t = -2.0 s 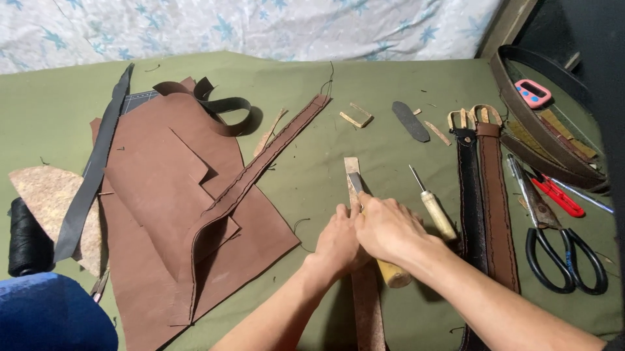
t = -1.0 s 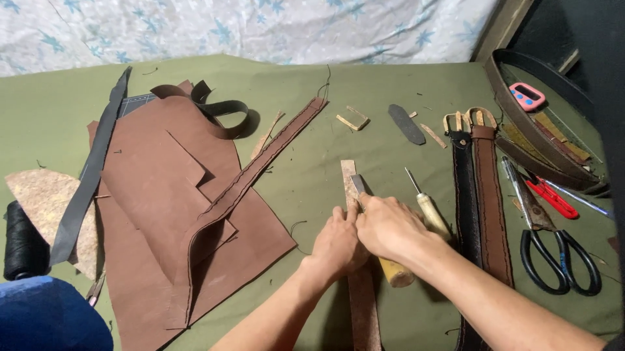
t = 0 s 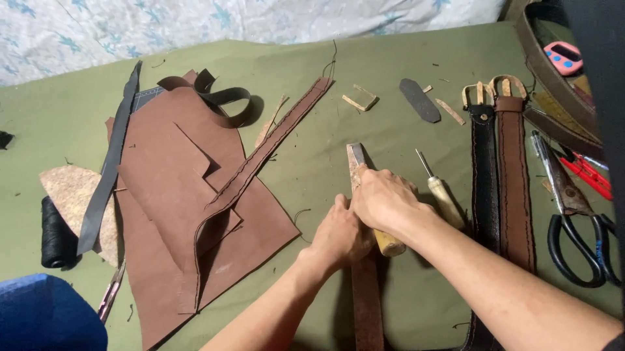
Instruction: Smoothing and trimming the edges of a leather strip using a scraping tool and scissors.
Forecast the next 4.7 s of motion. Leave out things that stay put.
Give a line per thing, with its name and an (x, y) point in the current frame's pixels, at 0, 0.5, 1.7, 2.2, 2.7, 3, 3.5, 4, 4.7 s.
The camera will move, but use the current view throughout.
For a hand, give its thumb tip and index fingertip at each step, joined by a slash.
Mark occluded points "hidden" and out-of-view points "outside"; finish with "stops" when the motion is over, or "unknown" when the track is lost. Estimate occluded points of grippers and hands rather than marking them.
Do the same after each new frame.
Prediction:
wooden-handled chisel scraper: (374, 201) (379, 198) (375, 210) (370, 218) (369, 217) (369, 214) (371, 202) (368, 201) (369, 208)
left hand: (370, 236)/(362, 213) (386, 230)/(365, 207) (373, 233)/(364, 209) (370, 233)/(363, 204) (370, 241)/(359, 210) (369, 238)/(361, 210) (376, 232)/(364, 210) (368, 231)/(364, 212) (368, 234)/(364, 208)
right hand: (361, 188)/(362, 175) (369, 183)/(367, 174) (358, 198)/(363, 186) (352, 200)/(356, 197) (354, 206)/(358, 199) (353, 198)/(357, 195) (354, 189)/(357, 179) (354, 186)/(357, 176) (355, 195)/(356, 185)

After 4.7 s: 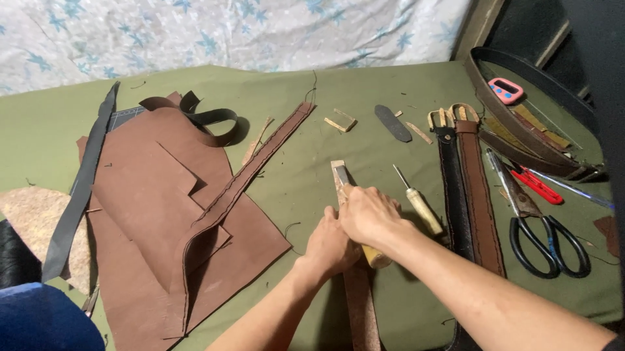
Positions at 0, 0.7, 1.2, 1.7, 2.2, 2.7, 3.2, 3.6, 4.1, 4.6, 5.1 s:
wooden-handled chisel scraper: (358, 218) (360, 221) (359, 208) (357, 214) (356, 216) (356, 214) (366, 225) (361, 211) (365, 230) (362, 225) (363, 235)
right hand: (346, 205)/(345, 198) (347, 206)/(349, 198) (349, 196)/(349, 185) (345, 202)/(344, 191) (341, 209)/(341, 201) (341, 206)/(342, 195) (348, 210)/(349, 205) (350, 199)/(349, 188) (350, 210)/(349, 204) (349, 210)/(348, 202) (346, 221)/(347, 216)

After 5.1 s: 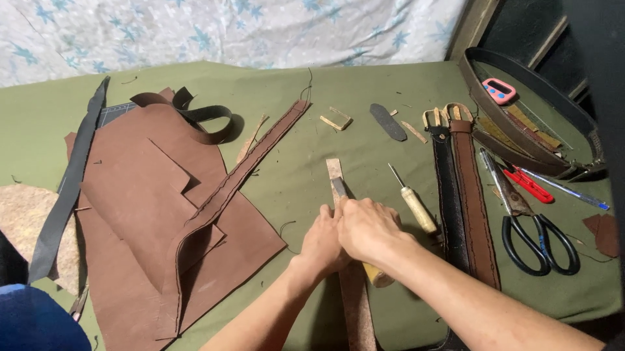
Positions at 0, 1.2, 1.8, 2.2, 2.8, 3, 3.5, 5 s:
wooden-handled chisel scraper: (358, 232) (356, 211) (364, 231) (356, 210) (363, 238) (362, 235) (356, 214) (359, 222)
right hand: (342, 218)/(342, 213) (343, 200)/(342, 188) (350, 218)/(349, 205) (344, 201)/(342, 191) (349, 221)/(346, 212) (350, 220)/(347, 209) (341, 200)/(342, 191) (346, 213)/(343, 202)

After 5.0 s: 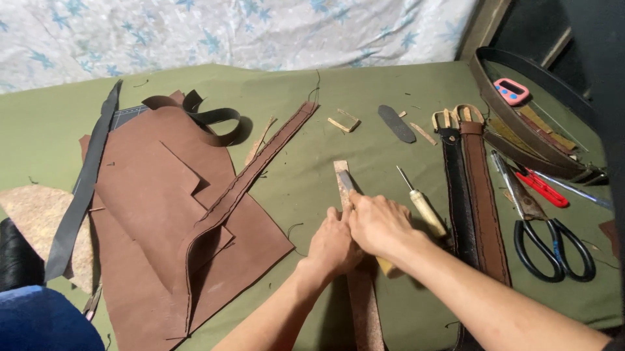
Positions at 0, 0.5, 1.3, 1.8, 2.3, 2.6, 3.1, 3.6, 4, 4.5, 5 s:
wooden-handled chisel scraper: (367, 224) (376, 230) (396, 202) (403, 211) (409, 210) stops
large black-handled scissors: (535, 219) (535, 219) (535, 219) (535, 219) (535, 219) (535, 219) (535, 219) (533, 221) (537, 220) (556, 196) (372, 252)
tan leather strip: (356, 256) (356, 259) (354, 257) (356, 254) (355, 254) (355, 256) (356, 257) (355, 258) (355, 259) (318, 237) (278, 203)
left hand: (362, 251)/(351, 215) (364, 248)/(348, 206) (368, 240)/(346, 202) (370, 242)/(350, 201) (370, 242)/(348, 200) (370, 242)/(348, 201) (369, 240)/(348, 199) (370, 241)/(348, 201) (369, 237)/(344, 195) (321, 203)/(309, 172) (293, 185)/(294, 170)
right hand: (354, 215)/(352, 204) (361, 221)/(356, 208) (384, 201)/(378, 179) (395, 213)/(391, 186) (421, 195)/(427, 185) (419, 200)/(424, 201) (532, 193)/(525, 185) (534, 242)/(556, 246) (533, 251)/(549, 265) (540, 244)/(542, 221) (363, 259)/(396, 282)

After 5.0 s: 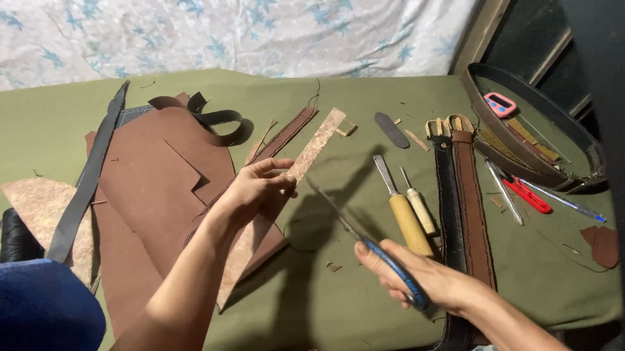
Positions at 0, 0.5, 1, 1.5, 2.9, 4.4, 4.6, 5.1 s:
large black-handled scissors: (365, 241) (349, 232) (350, 221) (350, 226) (354, 233) (342, 240) stops
tan leather strip: (277, 197) (290, 201) (291, 190) (291, 194) (296, 198) (301, 214) stops
left hand: (293, 180)/(294, 166) (301, 185)/(292, 169) (294, 180)/(294, 159) (302, 183)/(300, 163) (307, 189)/(304, 197) (304, 207)/(297, 220) (300, 205)/(291, 217) (302, 207)/(288, 214)
right hand: (357, 247)/(387, 271) (340, 236)/(370, 258) (345, 227)/(349, 255) (339, 227)/(362, 256) (342, 251)/(367, 262) (338, 258)/(337, 275) (337, 259)/(340, 278) (327, 248)/(352, 268)

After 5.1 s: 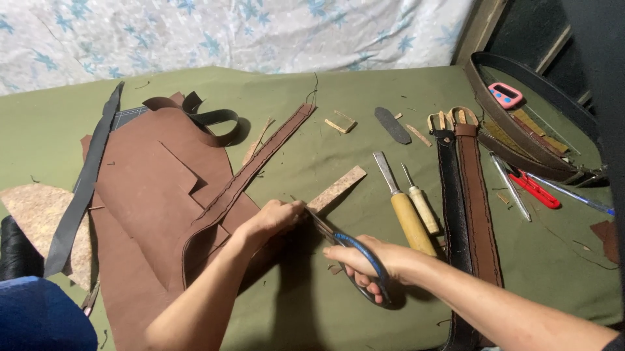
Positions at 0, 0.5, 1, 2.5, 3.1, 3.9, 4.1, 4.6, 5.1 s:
large black-handled scissors: (339, 240) (335, 238) (334, 239) (343, 238) (434, 269) (516, 203) (520, 206) stops
tan leather strip: (303, 214) (304, 215) (307, 214) (340, 191) (344, 186) (326, 180) (325, 180) (359, 198) (342, 164)
left hand: (300, 208)/(286, 216) (300, 211)/(288, 222) (301, 212)/(290, 222) (276, 176)/(283, 168) (327, 208)/(321, 203) (316, 202)/(320, 195) (318, 202)/(319, 197) (330, 196)/(329, 204) (347, 182)/(344, 182)
right hand: (326, 251)/(352, 272) (329, 253)/(348, 271) (334, 258)/(353, 276) (338, 253)/(356, 269) (426, 296)/(467, 297) (495, 204)/(536, 224) (499, 220)/(536, 222) (388, 204)/(381, 166) (351, 194)/(346, 204)

